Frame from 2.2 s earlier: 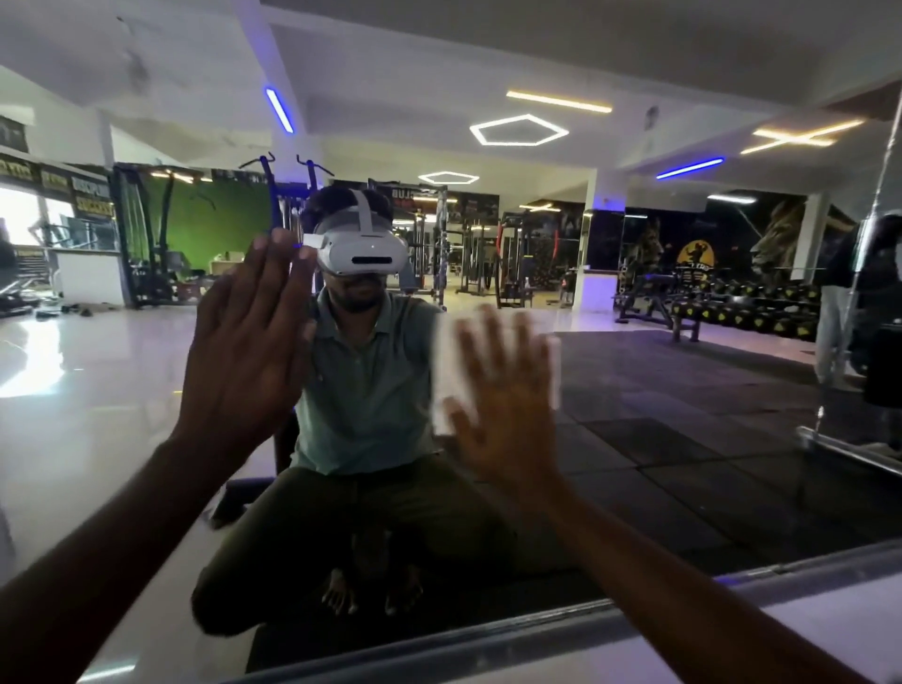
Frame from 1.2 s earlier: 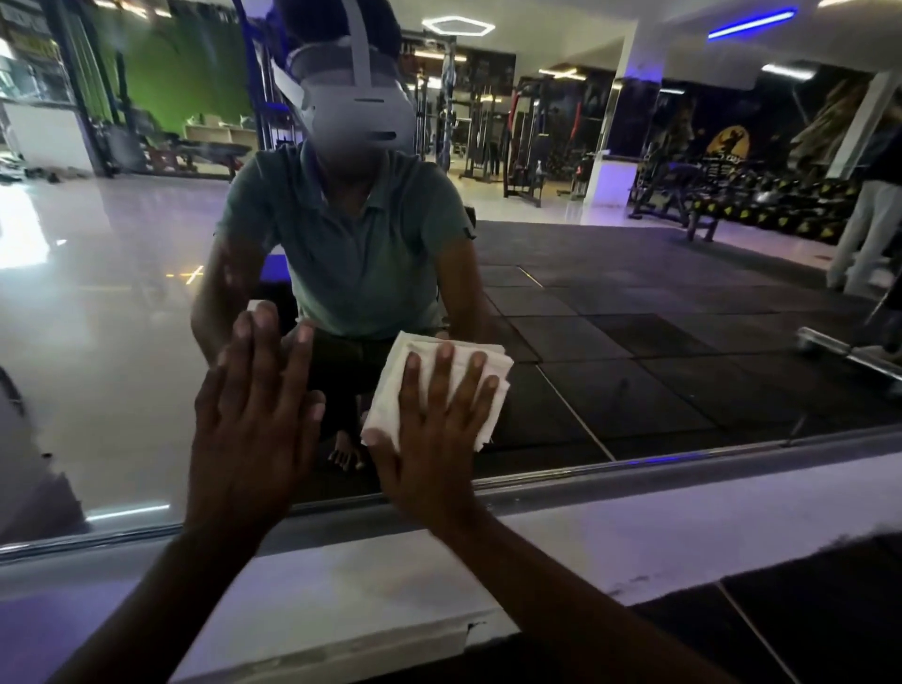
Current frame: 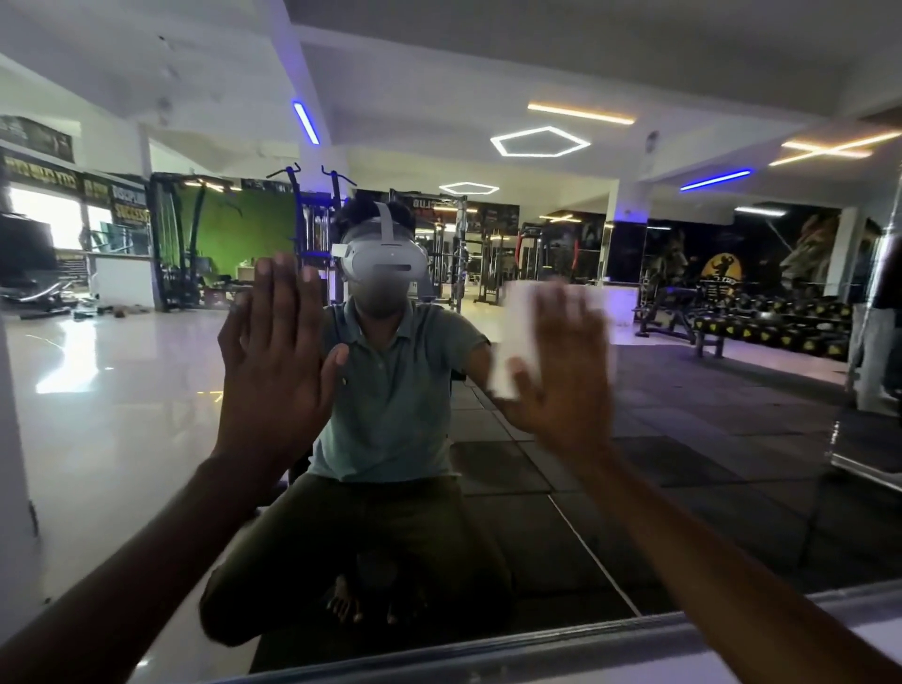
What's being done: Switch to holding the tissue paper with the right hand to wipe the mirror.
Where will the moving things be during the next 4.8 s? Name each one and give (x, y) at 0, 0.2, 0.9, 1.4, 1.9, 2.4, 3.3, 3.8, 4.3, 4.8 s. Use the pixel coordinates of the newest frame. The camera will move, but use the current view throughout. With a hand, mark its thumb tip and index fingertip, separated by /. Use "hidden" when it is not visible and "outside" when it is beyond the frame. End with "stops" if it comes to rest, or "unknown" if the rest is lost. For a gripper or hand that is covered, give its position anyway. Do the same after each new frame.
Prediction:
folded white tissue paper: (554, 340) (573, 339) (414, 352) (444, 385) (492, 383) (438, 564) (546, 602) (417, 608) (314, 613) (202, 522)
left hand: (336, 340)/(297, 271) (335, 340)/(296, 273) (318, 350)/(294, 277) (321, 366)/(292, 294) (324, 384)/(297, 314) (294, 576)/(258, 513) (294, 588)/(257, 528) (195, 613)/(186, 548) (32, 639)/outside outside
right hand: (517, 348)/(547, 289) (523, 323)/(597, 287) (353, 371)/(380, 299) (399, 394)/(427, 329) (448, 378)/(501, 329) (384, 563)/(458, 525) (534, 579)/(582, 585) (373, 600)/(438, 570) (248, 614)/(319, 569) (166, 533)/(209, 466)

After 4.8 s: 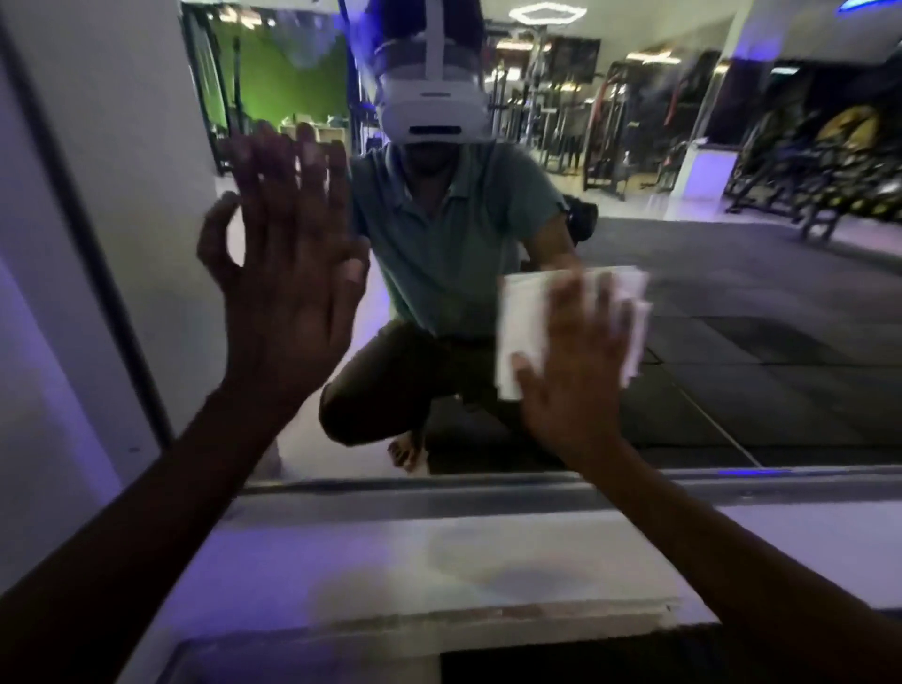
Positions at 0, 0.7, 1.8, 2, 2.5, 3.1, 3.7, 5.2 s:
folded white tissue paper: (571, 331) (612, 111) outside outside outside outside outside outside
left hand: (344, 250)/(302, 154) (375, 126)/(334, 12) outside outside outside outside outside outside
right hand: (526, 341)/(575, 277) (534, 104)/(624, 1) outside outside outside outside outside outside

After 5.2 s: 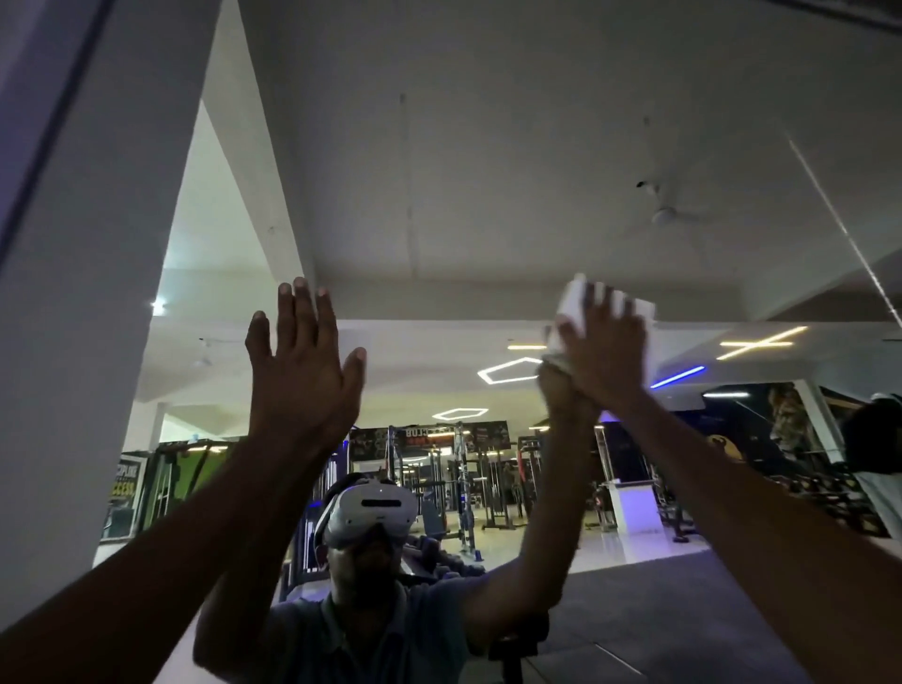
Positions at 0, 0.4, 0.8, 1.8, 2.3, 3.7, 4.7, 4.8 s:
folded white tissue paper: (602, 329) (604, 323) (600, 314) (616, 356) (630, 354) (561, 504) (485, 469) (458, 466)
left hand: (361, 348)/(322, 292) (409, 369)/(393, 313) (408, 372)/(393, 315) (404, 379)/(390, 322) (373, 426)/(369, 366) (372, 537)/(346, 458) (137, 591)/(110, 501) (130, 600)/(92, 510)
right hand: (558, 318)/(588, 295) (567, 311)/(589, 280) (562, 307)/(585, 276) (571, 332)/(601, 308) (587, 336)/(605, 318) (512, 507)/(554, 440) (445, 467)/(469, 402) (401, 451)/(443, 390)

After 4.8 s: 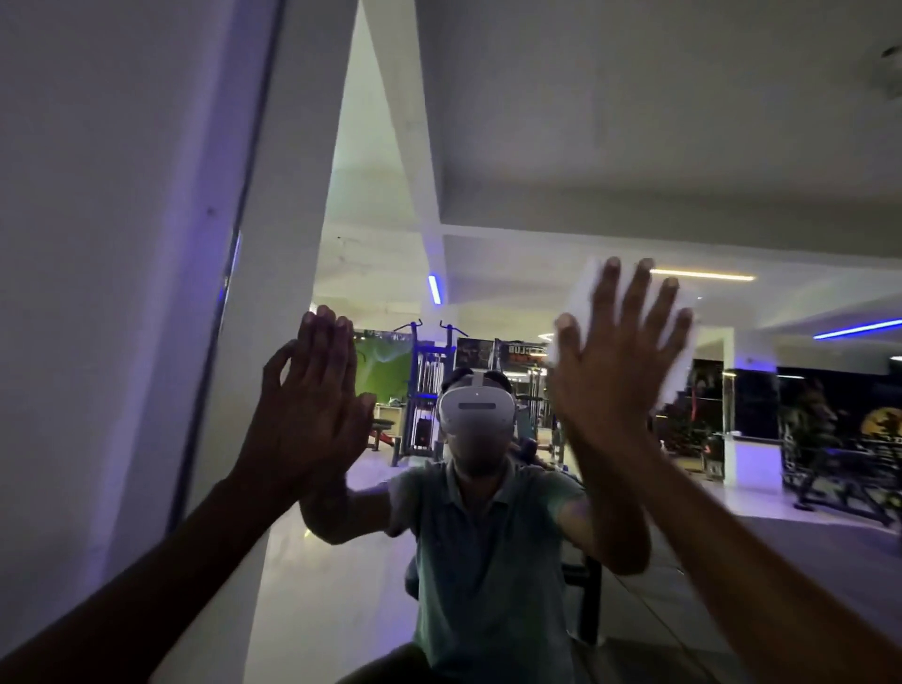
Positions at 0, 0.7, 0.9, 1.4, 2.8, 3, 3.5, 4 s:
folded white tissue paper: (622, 336) (539, 289) (506, 240) (425, 136) (313, 147) (384, 163) (334, 194) (307, 222)
left hand: (362, 386)/(335, 320) (335, 295)/(330, 285) (352, 238)/(335, 201) (351, 237)/(328, 182) (257, 239)/(246, 184) (254, 234)/(247, 193) (221, 267)/(219, 212) (202, 271)/(217, 222)
right hand: (568, 315)/(616, 262) (485, 277)/(528, 220) (459, 260)/(461, 205) (364, 137)/(386, 93) (250, 152)/(276, 116) (337, 171)/(341, 127) (276, 198)/(293, 149) (254, 234)/(264, 186)

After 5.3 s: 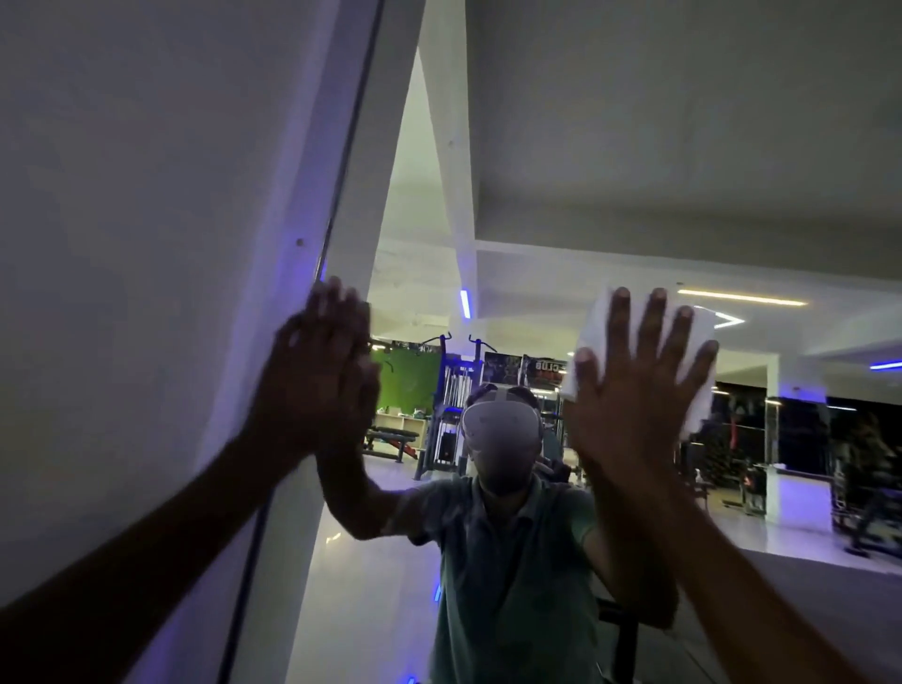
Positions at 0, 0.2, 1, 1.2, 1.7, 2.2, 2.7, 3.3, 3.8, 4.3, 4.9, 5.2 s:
folded white tissue paper: (641, 360) (463, 355) (558, 401) (709, 390) (543, 335) (652, 270) (807, 357) (594, 374) (416, 376) (370, 401) (404, 448) (490, 467)
left hand: (362, 354)/(352, 299) (389, 375)/(383, 319) (461, 360)/(440, 306) (456, 377)/(442, 315) (455, 377)/(443, 316) (458, 377)/(446, 315) (460, 377)/(449, 315) (304, 404)/(298, 339) (286, 412)/(290, 346) (283, 412)/(287, 347) (280, 419)/(285, 352) (277, 420)/(279, 355)
right hand: (591, 346)/(635, 292) (413, 364)/(428, 302) (512, 421)/(516, 350) (650, 399)/(669, 331) (497, 359)/(496, 294) (598, 263)/(631, 215) (749, 347)/(774, 295) (538, 376)/(554, 312) (373, 384)/(383, 330) (321, 420)/(331, 353) (355, 471)/(364, 399) (434, 468)/(468, 400)

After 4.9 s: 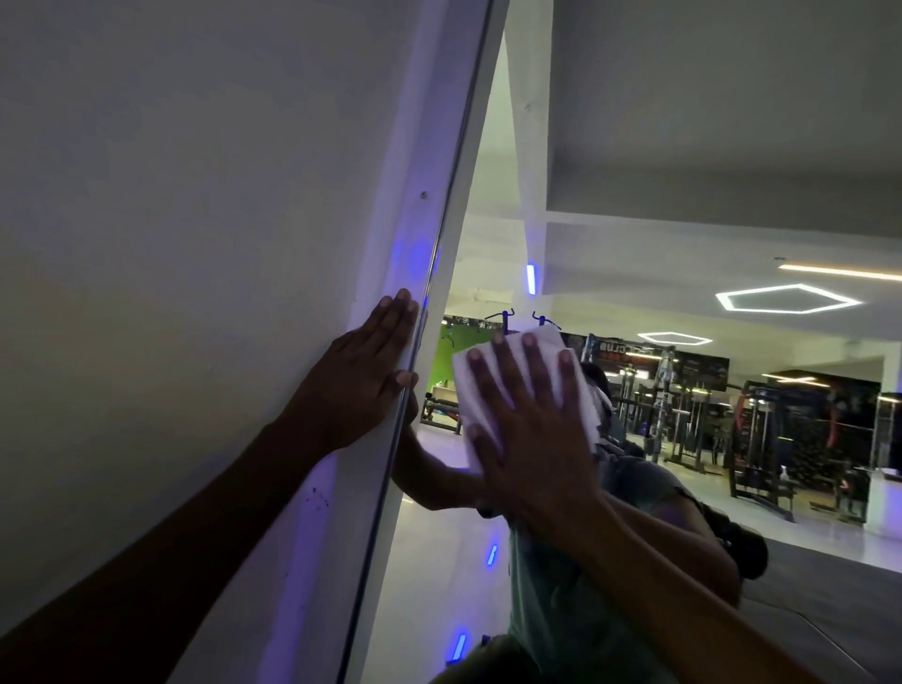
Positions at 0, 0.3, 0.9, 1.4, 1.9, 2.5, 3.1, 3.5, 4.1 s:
folded white tissue paper: (526, 401) (620, 424) (536, 347) (496, 279) (661, 368) (767, 500) (685, 463) (479, 403) (469, 476)
left hand: (405, 366)/(409, 303) (403, 367)/(405, 305) (403, 371)/(406, 307) (397, 371)/(402, 305) (392, 378)/(397, 319) (400, 402)/(392, 339) (394, 430)/(388, 366) (391, 433)/(384, 374) (362, 459)/(383, 393)
right hand: (478, 419)/(485, 351) (559, 422)/(594, 355) (477, 345)/(509, 284) (451, 303)/(451, 248) (594, 358)/(638, 293) (703, 467)/(778, 427) (626, 460)/(679, 398) (436, 431)/(447, 361) (422, 501)/(435, 425)

